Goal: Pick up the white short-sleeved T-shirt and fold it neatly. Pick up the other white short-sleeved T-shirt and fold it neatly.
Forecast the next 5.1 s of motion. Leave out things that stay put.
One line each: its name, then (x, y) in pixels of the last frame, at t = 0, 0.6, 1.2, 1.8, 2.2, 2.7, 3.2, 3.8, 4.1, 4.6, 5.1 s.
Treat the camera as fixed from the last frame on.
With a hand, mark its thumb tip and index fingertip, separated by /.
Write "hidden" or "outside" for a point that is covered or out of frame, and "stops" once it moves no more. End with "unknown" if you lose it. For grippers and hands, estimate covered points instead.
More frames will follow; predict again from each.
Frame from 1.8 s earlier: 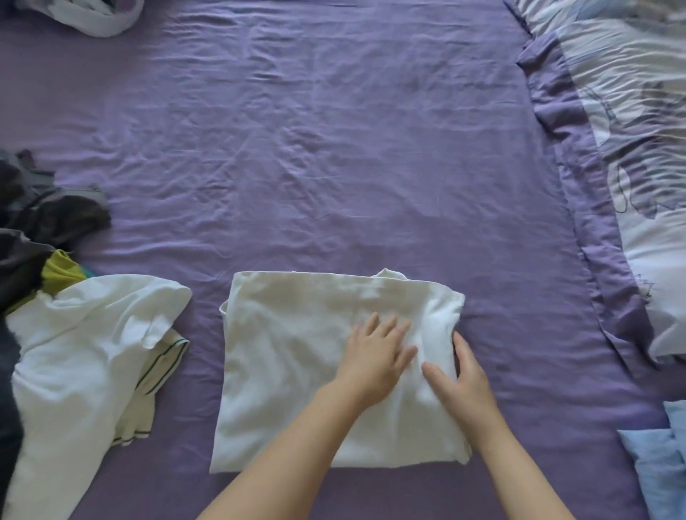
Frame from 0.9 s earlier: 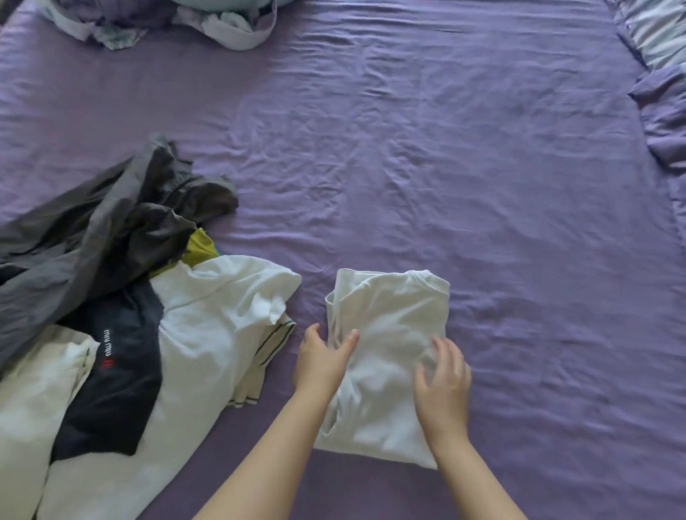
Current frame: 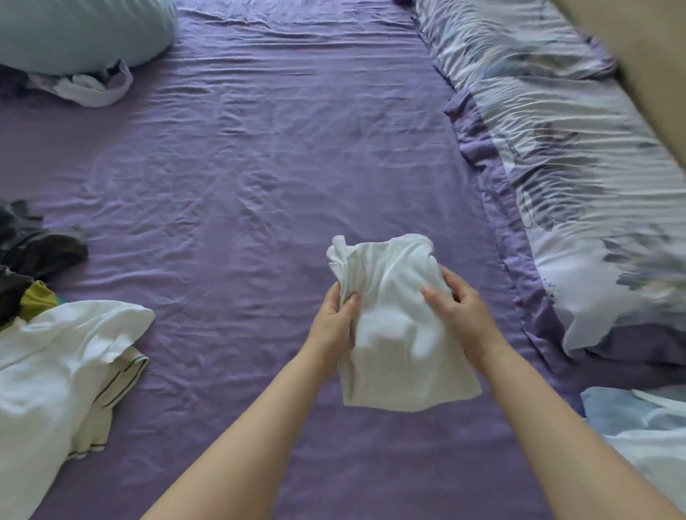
white short-sleeved T-shirt: (399, 324) (439, 316) (436, 295) stops
white short-sleeved T-shirt: (48, 386) (48, 386) (48, 386) (48, 386) (48, 386) outside hidden hidden hidden hidden hidden
left hand: (359, 294)/(362, 278) (425, 361)/(400, 339) (305, 419)/(300, 414) outside outside outside unknown
right hand: (421, 286)/(424, 262) (488, 364)/(504, 341) (357, 399)/(360, 382) (53, 479)/(70, 455) (55, 387)/(64, 347) outside unknown

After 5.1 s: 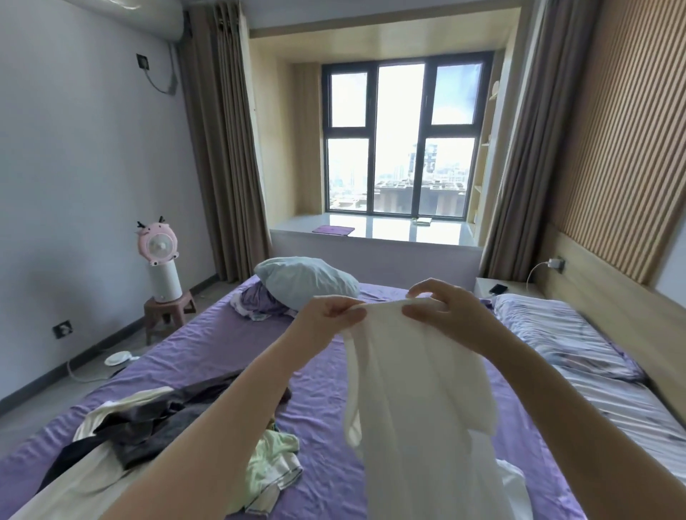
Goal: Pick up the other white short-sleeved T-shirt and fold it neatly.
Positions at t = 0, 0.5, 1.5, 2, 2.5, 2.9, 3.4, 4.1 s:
white short-sleeved T-shirt: (420, 413) (390, 378) (363, 457) (343, 452) outside outside outside outside
left hand: (363, 312)/(371, 307) (374, 342)/(371, 336) (313, 369)/(314, 366) (286, 343)/(288, 353) (221, 438)/(175, 452) (256, 495)/(253, 497) outside (325, 457)/(322, 449)
right hand: (402, 307)/(405, 298) (412, 278)/(407, 285) (443, 338)/(441, 342) (450, 357)/(447, 361) (421, 502)/outside outside outside (404, 488)/(408, 477)

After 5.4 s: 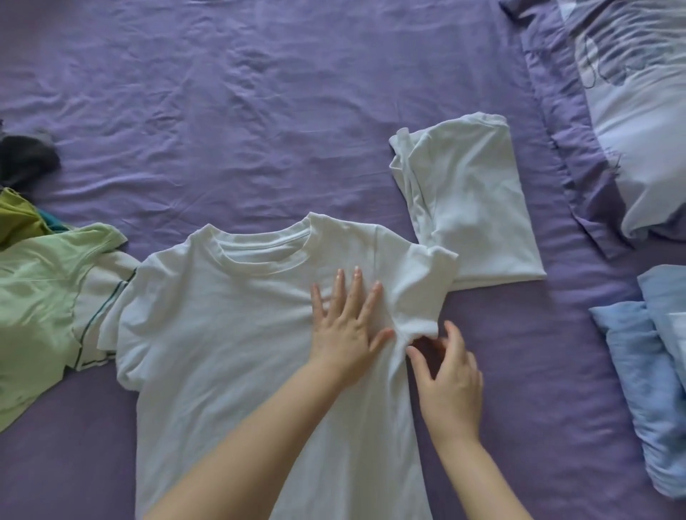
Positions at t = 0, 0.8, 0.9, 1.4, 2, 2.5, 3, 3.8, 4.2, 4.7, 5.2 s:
white short-sleeved T-shirt: (279, 381) (278, 412) (274, 417) (283, 448) (284, 435) (290, 441) (253, 437) (225, 394) (227, 384) (254, 364) (275, 372)
left hand: (392, 323)/(377, 275) (379, 468)/(390, 430) (384, 481)/(387, 450) outside/(409, 494) outside/(371, 495) (174, 518)/(128, 477) (121, 342)/(139, 345) (75, 311)/(86, 305) (48, 321)/(60, 315) (68, 314)/(72, 311) (188, 316)/(174, 277)
right hand: (406, 350)/(441, 324) (405, 496)/(407, 492) outside outside outside/(440, 512) outside/(249, 474) (187, 420)/(199, 373) (154, 267)/(153, 243) (166, 245)/(168, 239) (142, 330)/(149, 282) (258, 339)/(266, 319)

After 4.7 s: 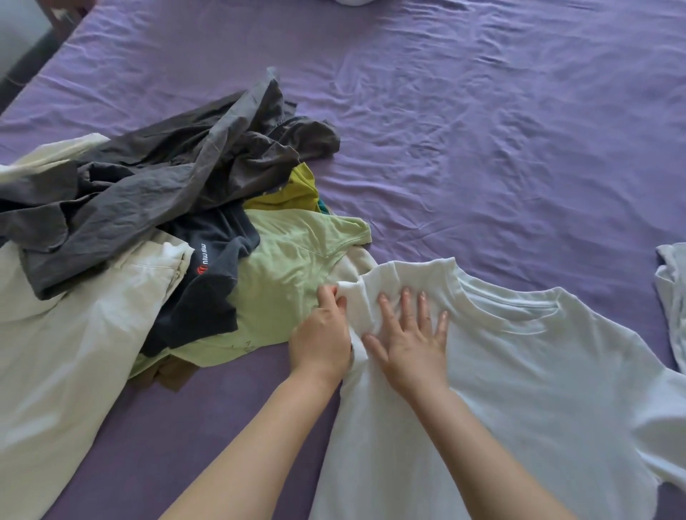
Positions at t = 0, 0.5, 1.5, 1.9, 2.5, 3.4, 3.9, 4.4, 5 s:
white short-sleeved T-shirt: (493, 423) (493, 437) (506, 466) (506, 464) (495, 503) (486, 496) (497, 471) (513, 394) (501, 388)
left hand: (340, 294)/(332, 290) (412, 337)/(416, 295) (661, 394)/(675, 408) (573, 382)/(578, 396) outside outside outside (478, 308)/(460, 289) (425, 322)/(425, 310)
right hand: (367, 330)/(383, 288) (489, 395)/(490, 376) (668, 444)/(684, 435) (621, 419)/(618, 383) outside outside outside (561, 341)/(556, 337) (588, 427)/(562, 368)

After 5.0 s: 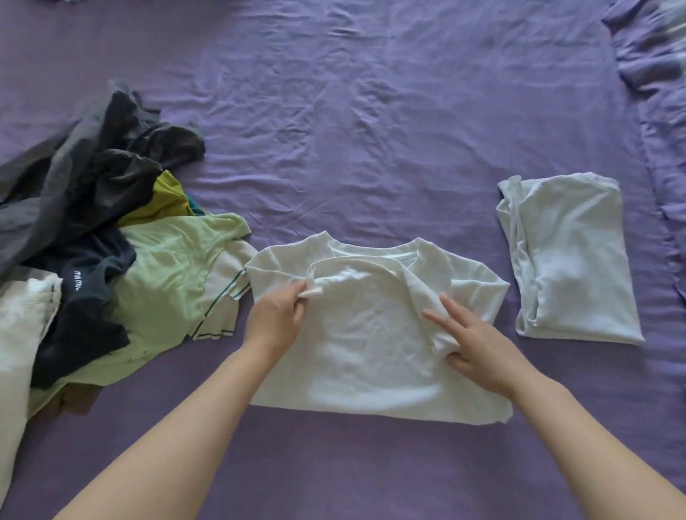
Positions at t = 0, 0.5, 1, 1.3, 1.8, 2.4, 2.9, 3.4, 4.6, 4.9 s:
white short-sleeved T-shirt: (375, 335) (375, 333) (369, 331) (368, 328) (322, 320) (318, 322) (324, 324) (515, 285) (566, 263) (566, 263)
left hand: (301, 293)/(303, 283) (260, 240)/(259, 262) (406, 327)/(412, 297) (461, 306)/(447, 289) (252, 246)/(309, 253) (261, 302)/(250, 293) (287, 280)/(280, 282) (473, 236)/(480, 237) (494, 329)/(476, 328) (310, 384)/(308, 383)
right hand: (448, 349)/(422, 306) (506, 262)/(506, 271) (470, 316)/(511, 296) (467, 338)/(478, 313) (293, 308)/(319, 247) (284, 352)/(271, 327) (358, 298)/(356, 302) (603, 245)/(586, 240) (524, 326)/(520, 307) (397, 364)/(398, 341)

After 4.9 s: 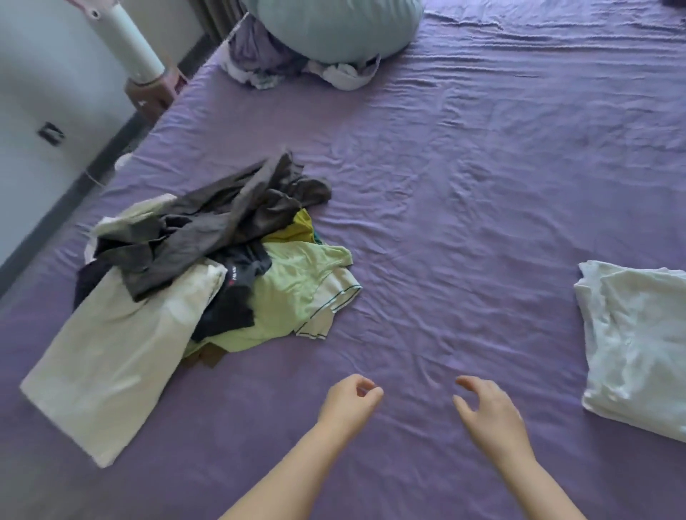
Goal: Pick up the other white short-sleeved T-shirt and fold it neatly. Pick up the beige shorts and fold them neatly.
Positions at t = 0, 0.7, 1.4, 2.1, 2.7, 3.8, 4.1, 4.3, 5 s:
beige shorts: (118, 354) (118, 354) (99, 336) (38, 424) hidden hidden hidden hidden hidden
left hand: (380, 389)/(376, 390) (192, 306)/(194, 299) (91, 258)/(115, 274) outside unknown
right hand: (454, 394)/(457, 375) (240, 300)/(252, 284) (175, 265)/(189, 245) (229, 1)/outside unknown

